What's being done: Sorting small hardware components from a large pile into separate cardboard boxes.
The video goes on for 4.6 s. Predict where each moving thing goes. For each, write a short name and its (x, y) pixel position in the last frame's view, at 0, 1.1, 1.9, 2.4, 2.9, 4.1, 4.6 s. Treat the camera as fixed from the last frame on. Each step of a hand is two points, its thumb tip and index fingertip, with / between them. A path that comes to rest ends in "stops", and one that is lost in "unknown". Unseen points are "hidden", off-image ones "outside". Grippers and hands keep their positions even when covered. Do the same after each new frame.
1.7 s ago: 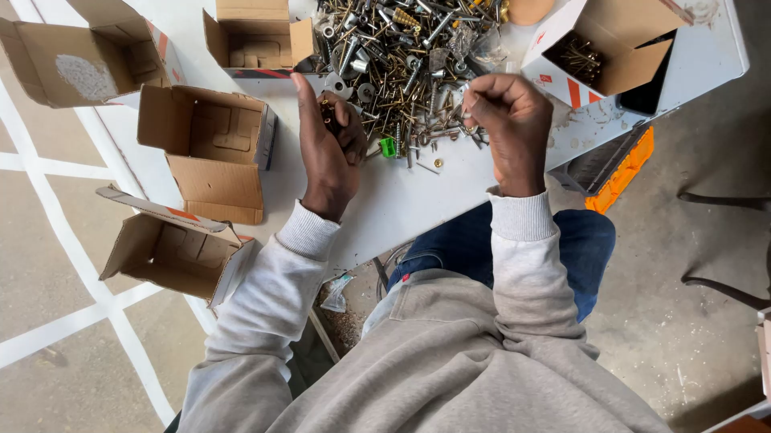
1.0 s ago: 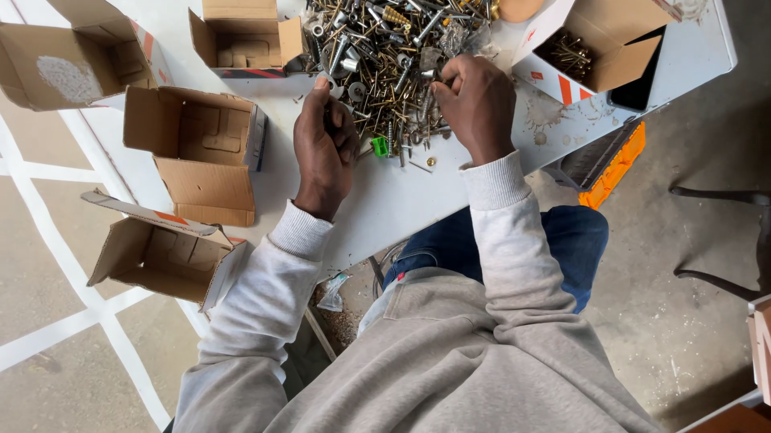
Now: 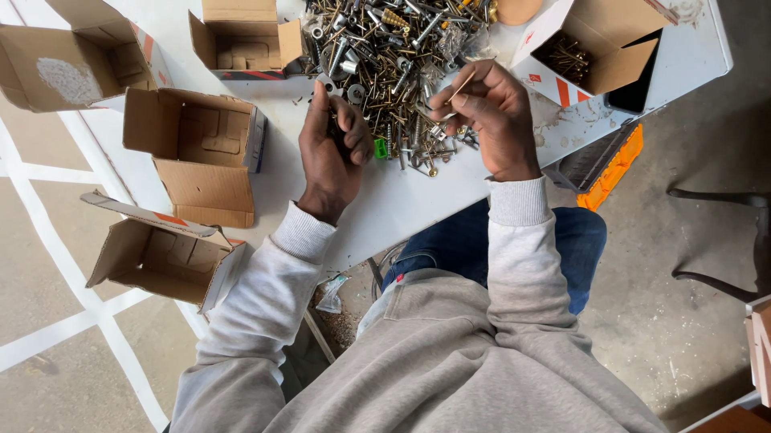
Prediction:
bunch of brass screws: (334, 120) (330, 123) (294, 117) (304, 115) (342, 124) (347, 130) (346, 138)
brass screw: (460, 88) (403, 142) hidden hidden hidden hidden hidden
brass screw: hidden hidden hidden hidden (399, 108) (408, 101) (395, 134)
left hand: (319, 86)/(342, 128) (294, 88)/(348, 133) (291, 81)/(321, 132) (315, 79)/(333, 137) (404, 116)/(383, 105) (404, 127)/(397, 115) (405, 140)/(396, 121)
right hand: (454, 98)/(458, 86) (415, 147)/(411, 135) (388, 113)/(388, 112) (427, 125)/(429, 122) (396, 125)/(398, 117) (415, 115)/(411, 114) (396, 131)/(391, 124)

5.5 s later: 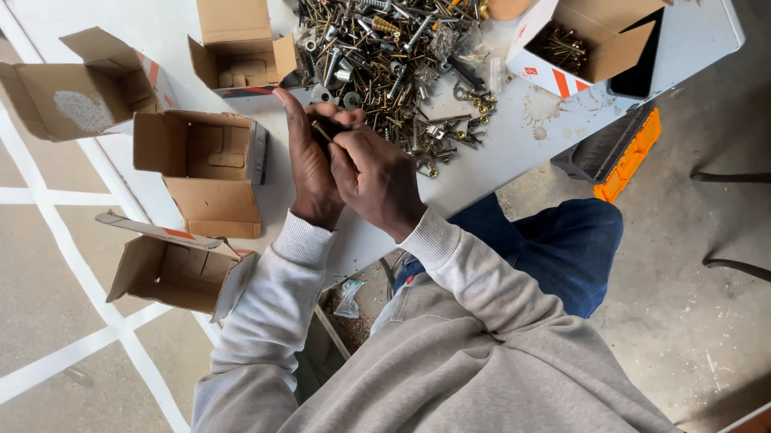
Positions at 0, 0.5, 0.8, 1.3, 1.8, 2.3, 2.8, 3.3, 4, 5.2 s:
bunch of brass screws: (323, 129) (302, 128) (300, 130) (304, 131) (307, 131) (307, 131) (310, 132) (311, 133) (327, 126) hidden
brass screw: hidden hidden hidden hidden hidden (450, 56) (434, 81) (419, 106) (368, 136) hidden
left hand: (283, 97)/(335, 113) (279, 95)/(309, 136) (280, 94)/(311, 141) (287, 91)/(314, 141) (290, 92)/(317, 141) (291, 95)/(318, 141) (294, 94)/(319, 141) (296, 95)/(321, 142) (290, 97)/(337, 116) (297, 94)/(347, 112)
right hand: (333, 146)/(336, 149) (415, 132)/(430, 135) (412, 135)/(429, 132) (418, 108)/(402, 96) (406, 109)/(402, 98) (451, 66)/(450, 56) (393, 100)/(407, 80) (382, 105)/(401, 109) (331, 149)/(328, 140) (312, 129)/(305, 109)

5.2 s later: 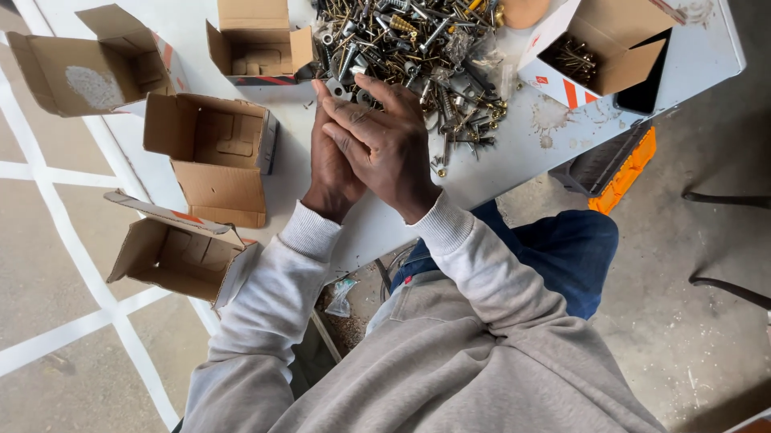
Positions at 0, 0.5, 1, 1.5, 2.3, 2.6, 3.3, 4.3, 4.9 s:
brass screw: hidden hidden hidden (475, 88) (487, 90) (412, 148) hidden hidden hidden
brass screw: hidden hidden hidden hidden hidden hidden hidden (457, 121) (401, 149)
left hand: (316, 84)/(366, 105) (294, 80)/(329, 129) (307, 79)/(337, 129) (311, 80)/(338, 130) (314, 80)/(342, 130) (313, 82)/(345, 129) (305, 87)/(323, 136) (299, 83)/(340, 134) (291, 89)/(346, 136)
right hand: (330, 120)/(325, 99) (458, 115)/(464, 117) (455, 118)/(454, 121) (476, 96)/(481, 95) (492, 82)/(491, 75) (414, 114)/(417, 110) (355, 159)/(355, 151) (460, 124)/(457, 119) (389, 156)/(385, 139)

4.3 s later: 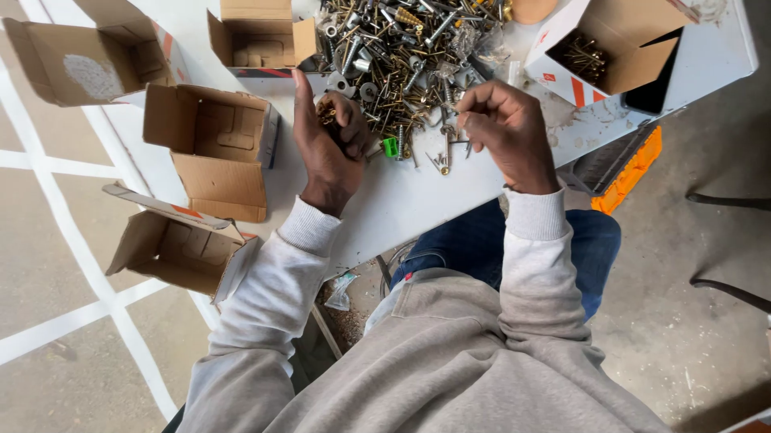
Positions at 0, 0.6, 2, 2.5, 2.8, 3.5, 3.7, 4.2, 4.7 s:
bunch of brass screws: (326, 115) (329, 114) (333, 119) (338, 123) (339, 122) (366, 116) hidden hidden hidden
brass screw: (459, 115) (401, 143) hidden hidden hidden hidden hidden hidden hidden
left hand: (298, 73)/(339, 127) (289, 80)/(346, 130) (298, 76)/(344, 129) (288, 88)/(363, 102) (304, 84)/(364, 100) (367, 87)/(375, 118) (427, 90)/(431, 126) (644, 38)/(616, 38) (639, 100)/(623, 96)
right hand: (462, 119)/(459, 114) (389, 151)/(384, 133) (461, 128)/(463, 133) (393, 138)/(399, 136) (383, 140)/(390, 138) (476, 115)/(479, 100) (548, 165)/(538, 165) (574, 222)/(565, 225) (563, 227)/(554, 227)

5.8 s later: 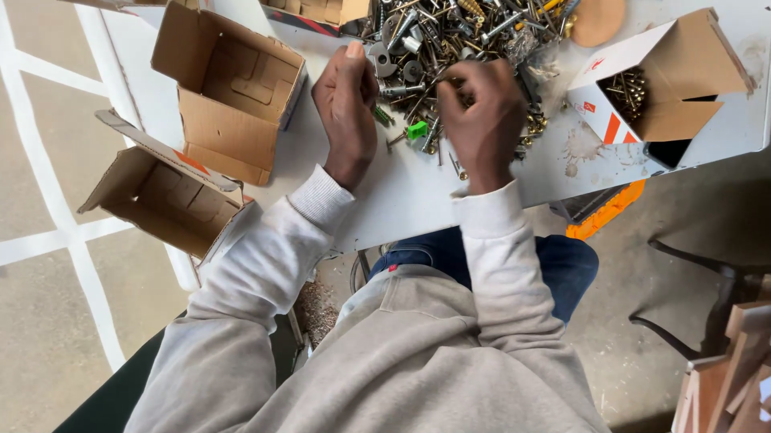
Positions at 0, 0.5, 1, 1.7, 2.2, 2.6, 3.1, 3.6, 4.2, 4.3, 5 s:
green plastic clip: (417, 130) (416, 128) (428, 132) (451, 138) stops
small bunch of brass screws: hidden hidden hidden (427, 74) (430, 74) (433, 74) (436, 74) (423, 69) (367, 36) (374, 35) (433, 66)
left hand: (358, 49)/(364, 94) (339, 33)/(350, 81) (336, 29)/(350, 80) (438, 81)/(436, 70) (396, 54)/(394, 47) (386, 37)/(383, 42) (435, 73)/(434, 65) (426, 71)/(425, 63) (382, 34)/(378, 31) (389, 37)/(384, 35) (437, 77)/(433, 53)
right hand: (448, 81)/(455, 75) (386, 123)/(394, 94) (417, 98)/(419, 98) (433, 83)/(431, 82) (433, 57)/(438, 52) (425, 79)/(430, 86) (443, 89)/(443, 85) (432, 64)/(440, 57) (416, 64)/(423, 75) (427, 70)/(429, 75) (434, 73)/(434, 66)

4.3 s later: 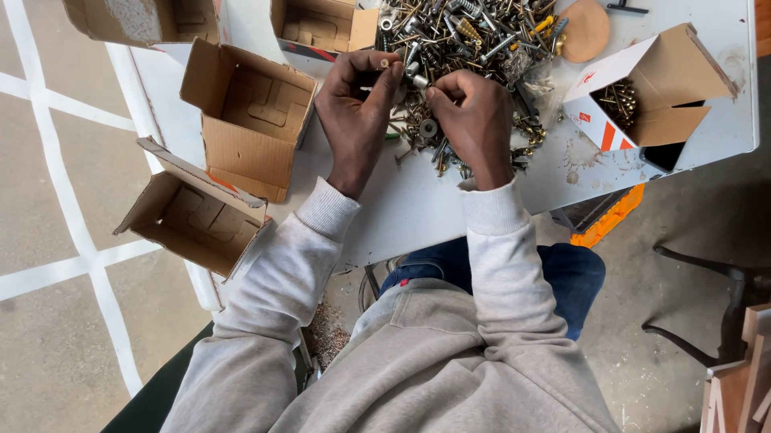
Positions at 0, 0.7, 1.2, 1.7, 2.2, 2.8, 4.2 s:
small bunch of brass screws: (384, 63) (438, 88) (360, 48) (396, 56) (439, 88) (367, 46) (433, 82)
left hand: (397, 64)/(393, 62) (443, 97)/(438, 76) (373, 53)/(371, 60) (408, 64)/(407, 67) (444, 99)/(441, 75) (378, 53)/(380, 57) (438, 95)/(435, 101)
right hand: (431, 92)/(433, 96) (439, 94)/(439, 87) (417, 60)/(422, 69) (436, 80)/(440, 84) (438, 95)/(444, 93) (412, 47)/(408, 45) (432, 104)/(429, 99)

